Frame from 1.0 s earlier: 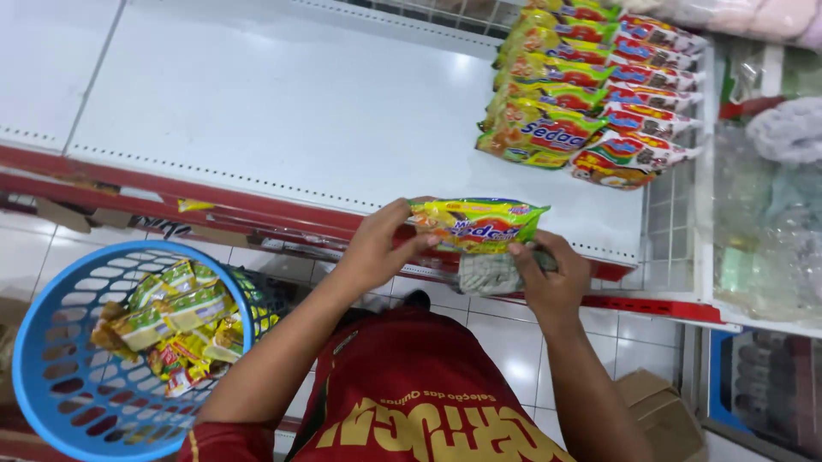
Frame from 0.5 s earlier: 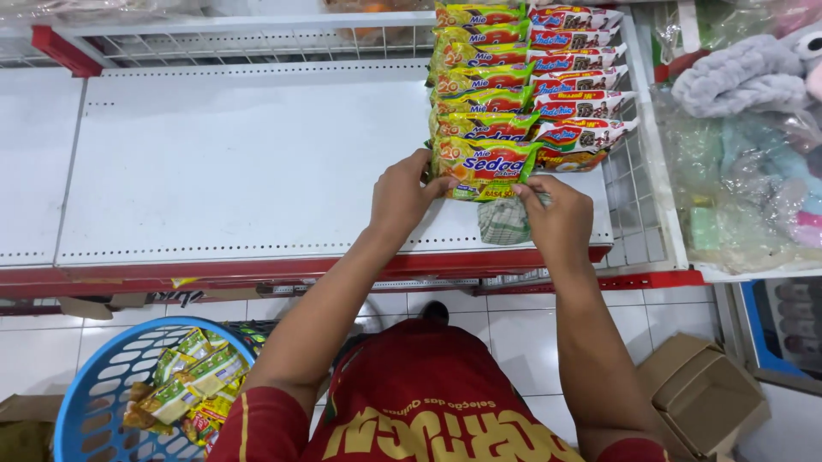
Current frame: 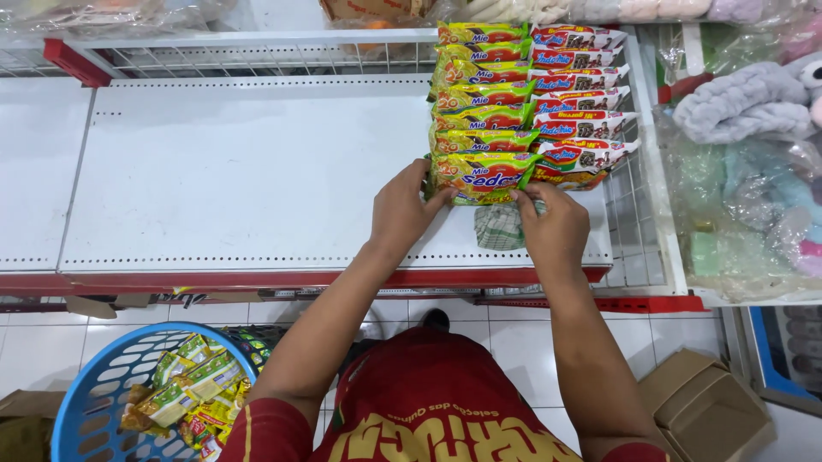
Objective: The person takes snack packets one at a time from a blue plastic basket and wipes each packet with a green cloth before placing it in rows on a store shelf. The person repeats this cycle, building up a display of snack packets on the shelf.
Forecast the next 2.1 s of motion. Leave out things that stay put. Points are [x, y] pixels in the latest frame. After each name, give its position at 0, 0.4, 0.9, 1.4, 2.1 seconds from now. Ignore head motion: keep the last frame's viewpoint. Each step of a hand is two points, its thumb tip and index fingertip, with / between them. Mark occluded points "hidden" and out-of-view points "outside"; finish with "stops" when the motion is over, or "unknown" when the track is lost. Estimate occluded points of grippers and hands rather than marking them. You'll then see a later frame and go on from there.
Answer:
green checked cloth: [500, 227] [490, 232] [462, 272] [449, 278] [285, 390]
left hand: [456, 193]/[429, 172] [471, 199]/[424, 160] [442, 251]/[430, 229] [424, 268]/[438, 227] [277, 411]/[269, 379]
right hand: [515, 193]/[527, 189] [500, 200]/[516, 190] [473, 237]/[480, 233] [455, 236]/[459, 235] [298, 393]/[302, 363]

